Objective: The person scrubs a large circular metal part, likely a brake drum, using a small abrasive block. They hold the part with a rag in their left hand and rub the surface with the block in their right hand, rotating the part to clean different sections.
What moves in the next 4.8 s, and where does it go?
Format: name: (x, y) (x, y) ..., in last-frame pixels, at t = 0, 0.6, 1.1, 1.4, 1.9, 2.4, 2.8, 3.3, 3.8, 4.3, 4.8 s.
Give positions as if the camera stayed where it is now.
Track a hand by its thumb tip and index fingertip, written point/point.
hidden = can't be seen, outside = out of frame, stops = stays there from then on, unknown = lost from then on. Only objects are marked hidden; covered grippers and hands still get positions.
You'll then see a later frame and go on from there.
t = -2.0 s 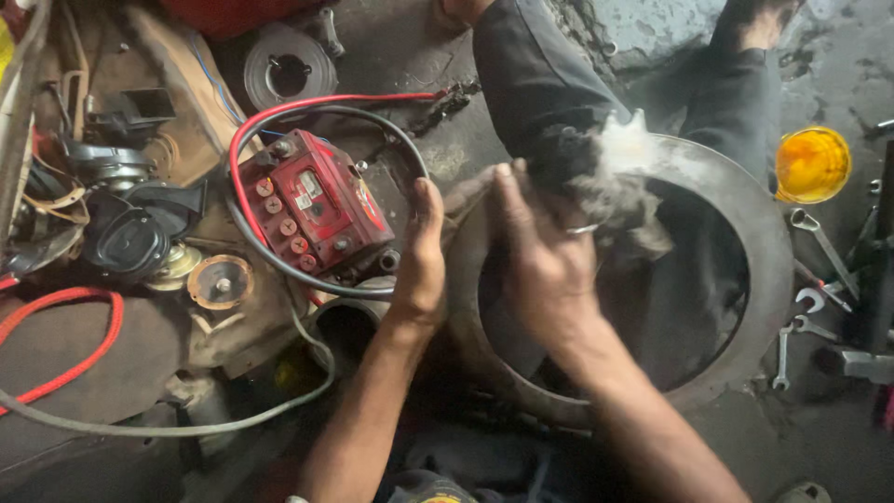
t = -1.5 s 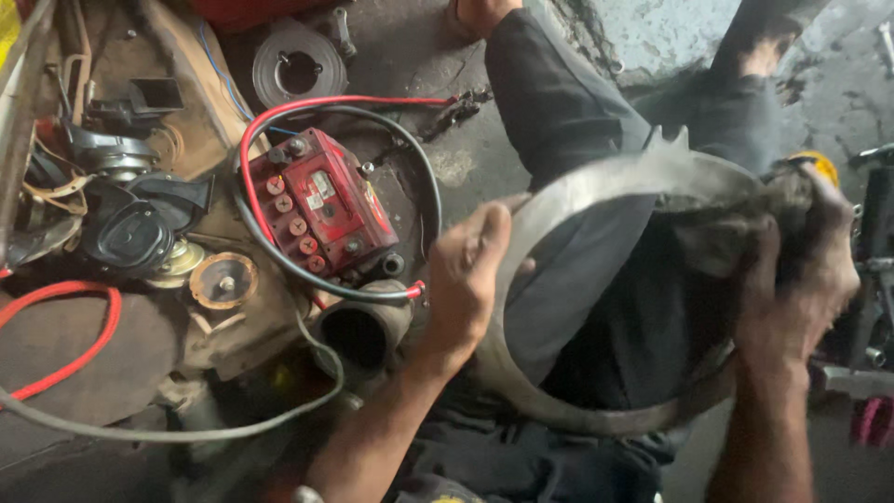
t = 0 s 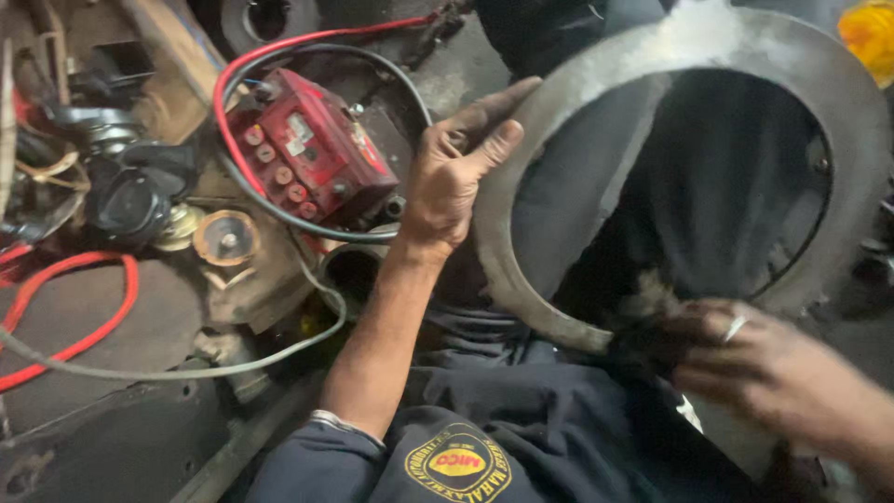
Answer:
large flat metal ring: (680, 182) (759, 193) (740, 226) (789, 200) (629, 124) (627, 137) (590, 164) (602, 187) (615, 198) (627, 198) (607, 216)
dirty grey rag: (650, 321) (714, 267) (703, 132) (755, 114) (458, 122) (448, 227) (436, 235) (452, 242) (451, 237) (456, 229) (457, 242)
small abrasive block: hidden hidden hidden (675, 209) (686, 256) (824, 247) (863, 222) (857, 228) (833, 262) (825, 279) outside
left hand: (516, 127)/(529, 88) (710, 242)/(753, 144) (666, 151)/(768, 123) (738, 95)/(856, 57) (505, 78)/(467, 56) (485, 196)/(444, 179) (465, 207)/(427, 181) (482, 218)/(447, 183) (478, 208)/(445, 167) (489, 205)/(455, 173) (492, 223)/(463, 186)
right hand: (719, 396)/(684, 372) (812, 329)/(800, 238) (713, 179)/(730, 159) (649, 250)/(671, 202) (671, 250)/(679, 243) (865, 240)/(865, 227) outside/(892, 215) (823, 241)/(857, 229) (789, 264)/(848, 258) (768, 295)/(826, 290) (863, 179)/outside

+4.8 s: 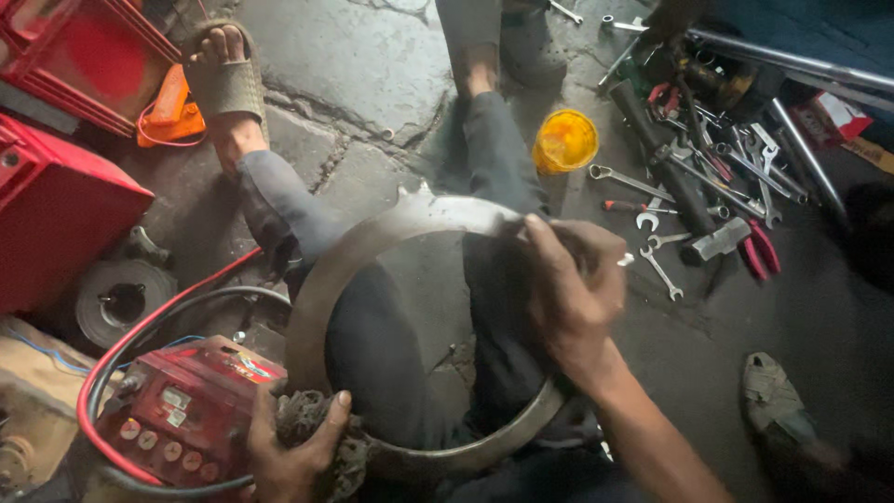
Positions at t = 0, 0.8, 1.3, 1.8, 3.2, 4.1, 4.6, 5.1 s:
large flat metal ring: (440, 335) (458, 344) (464, 336) (466, 326) (454, 320) (474, 318) (448, 319) (457, 326)
dirty grey rag: (319, 433) (329, 463) (337, 440) (346, 435) (347, 441) (372, 430) (347, 444) (354, 450)
small abrasive block: (552, 240) (429, 237) (324, 348) (361, 303) (403, 214) (382, 247) (349, 258) (336, 335)
left hand: (343, 398)/(305, 379) (353, 436)/(359, 375) (358, 421)/(334, 371) (364, 419)/(328, 368) (373, 428)/(352, 403) (386, 410)/(342, 377) (361, 431)/(347, 392) (381, 417)/(358, 400)
right hand: (544, 254)/(534, 219) (437, 252)/(423, 235) (353, 359)/(316, 339) (360, 388)/(321, 369) (412, 320)/(382, 290) (386, 339)/(357, 310) (336, 397)/(306, 376) (391, 357)/(351, 336)

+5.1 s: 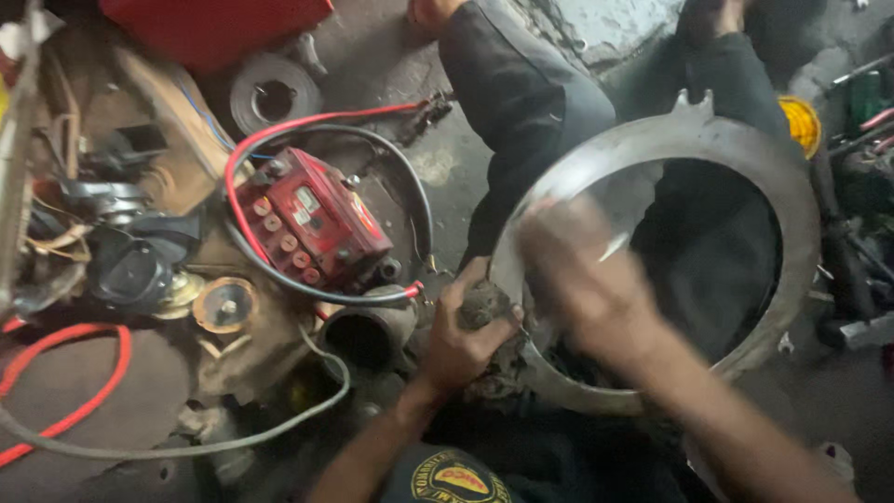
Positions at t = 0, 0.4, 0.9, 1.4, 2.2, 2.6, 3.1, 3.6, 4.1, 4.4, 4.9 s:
large flat metal ring: (654, 265) (678, 258) (666, 263) (670, 265) (679, 264) (666, 264) (674, 254) (658, 252) (668, 252) (654, 255) (665, 271)
dirty grey rag: (489, 328) (507, 326) (501, 327) (496, 319) (505, 326) (487, 323) (501, 324) (491, 325) (486, 317) (473, 321) (481, 324)
small abrasive block: (542, 217) (658, 121) (572, 191) (522, 231) (668, 140) (516, 248) (660, 134) (645, 134) (512, 227) (492, 244) (650, 237)
left hand: (525, 313)/(514, 288) (529, 323)/(507, 284) (528, 317)/(519, 294) (530, 309)/(511, 258) (526, 312)/(521, 284) (527, 312)/(506, 286) (523, 318)/(520, 297) (510, 315)/(497, 276) (511, 314)/(493, 277) (513, 320)/(507, 295) (504, 327)/(510, 297)
right hand: (586, 262)/(569, 222) (615, 240)/(596, 200) (552, 272)/(535, 229) (534, 278)/(511, 243) (589, 257)/(584, 212) (562, 269)/(552, 239) (585, 243)/(577, 203) (625, 228)/(615, 206) (546, 247)/(534, 226) (583, 221)/(565, 185) (683, 240)/(646, 213)

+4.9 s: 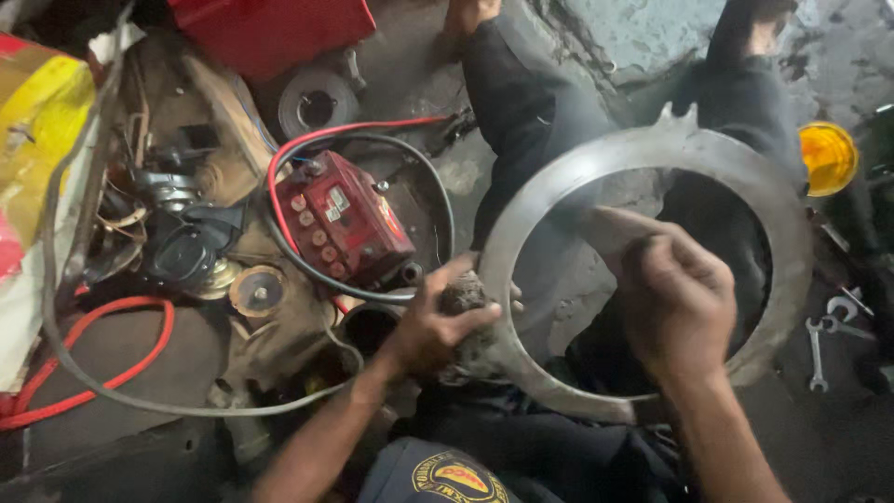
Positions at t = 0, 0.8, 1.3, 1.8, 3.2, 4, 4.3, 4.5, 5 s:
large flat metal ring: (644, 272) (679, 283) (639, 266) (650, 278) (643, 255) (641, 272) (630, 272) (628, 269) (590, 290)
dirty grey rag: (468, 319) (613, 155) (612, 167) hidden (550, 158) (482, 279) (423, 337) (443, 323) (452, 342)
small abrasive block: (617, 235) (796, 356) (762, 337) (769, 354) (846, 403) (649, 267) (646, 216) (600, 192) (576, 208)
left hand: (491, 323)/(496, 294) (754, 123)/(857, 51) (728, 158)/(820, 118) (515, 312)/(567, 251) (591, 189)/(565, 134) (524, 288)/(526, 235) (472, 317)/(468, 293) (475, 328)/(474, 281) (465, 307)/(490, 290)
right hand: (645, 237)/(616, 213) (867, 398)/(815, 362) (824, 363)/(780, 331) (826, 386)/(781, 352) outside/(866, 399) (628, 280)/(621, 240) (628, 226)/(620, 203) (599, 210)/(589, 186) (571, 247)/(564, 214)

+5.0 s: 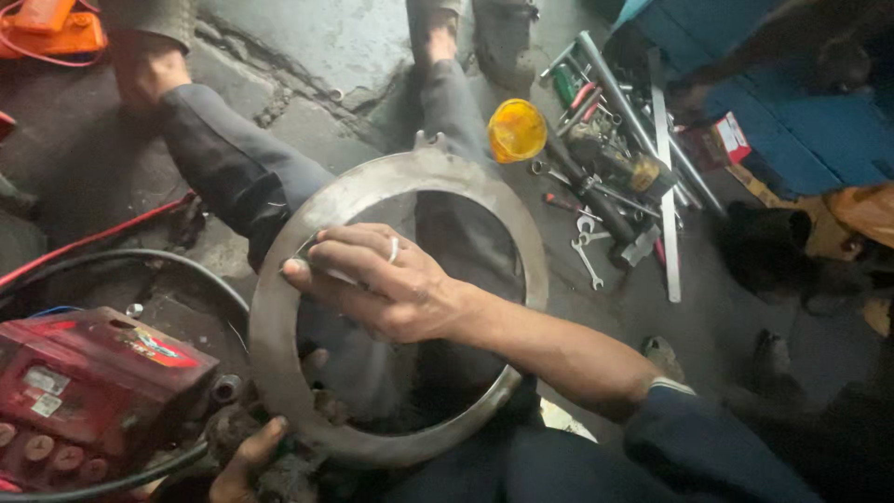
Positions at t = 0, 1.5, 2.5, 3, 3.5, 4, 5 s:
large flat metal ring: (398, 307) (439, 278) (411, 299) (429, 289) (422, 270) (431, 267) (427, 286)
dirty grey rag: (272, 447) (332, 424) (319, 451) (318, 432) (307, 428) (316, 424) (312, 439)
small abrasive block: (310, 251) (330, 326) (367, 316) (333, 294) (344, 243) (340, 222) (350, 264)
left hand: (269, 400)/(297, 361) (309, 378)/(318, 357) (294, 413)/(287, 373) (325, 404)/(331, 393) (316, 408)/(323, 401) (330, 405)/(334, 405) (317, 416)/(328, 392)
right hand: (332, 291)/(294, 266) (351, 323)/(320, 320) (387, 286)/(365, 268) (359, 340)/(326, 319) (387, 289)/(354, 272) (377, 261)/(340, 239) (382, 287)/(345, 278)

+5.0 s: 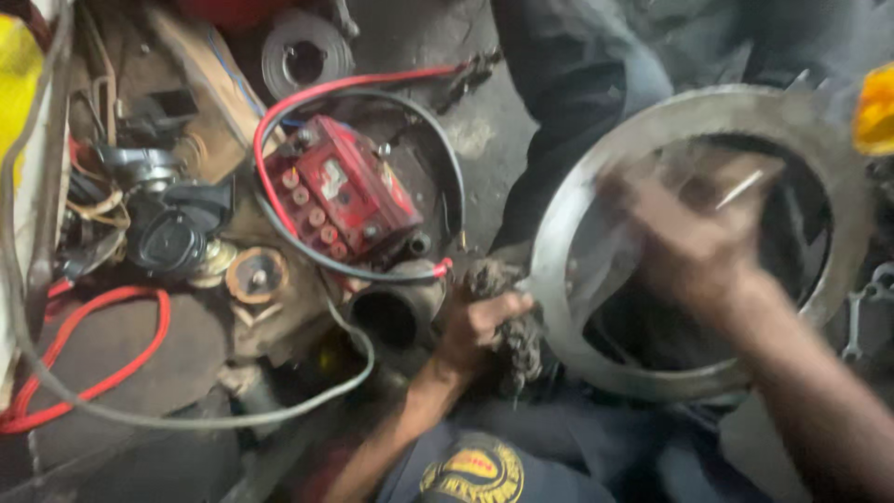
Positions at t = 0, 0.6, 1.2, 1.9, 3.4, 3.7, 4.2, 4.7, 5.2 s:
large flat metal ring: (698, 240) (708, 227) (722, 214) (699, 238) (716, 207) (720, 214) (725, 237) (716, 223) (718, 234)
dirty grey rag: (506, 319) (504, 308) (509, 297) (503, 314) (510, 294) (511, 301) (514, 310) (512, 306) (503, 297)
small abrasive block: (622, 179) (692, 119) (661, 105) (568, 219) (602, 128) (587, 146) (565, 236) (674, 103) (721, 81)
left hand: (520, 303)/(534, 288) (517, 301)/(552, 267) (524, 304)/(526, 299) (524, 288)/(531, 282) (525, 291)/(537, 283) (527, 295)/(530, 280) (533, 294)/(549, 267) (535, 277)/(528, 282) (517, 290)/(523, 288)
right hand: (639, 218)/(611, 191) (611, 246)/(592, 218) (631, 196)/(617, 158) (577, 253)/(566, 237) (579, 259)/(554, 238) (601, 189)/(571, 160) (574, 280)/(553, 258) (661, 161)/(654, 130) (720, 118)/(697, 75)

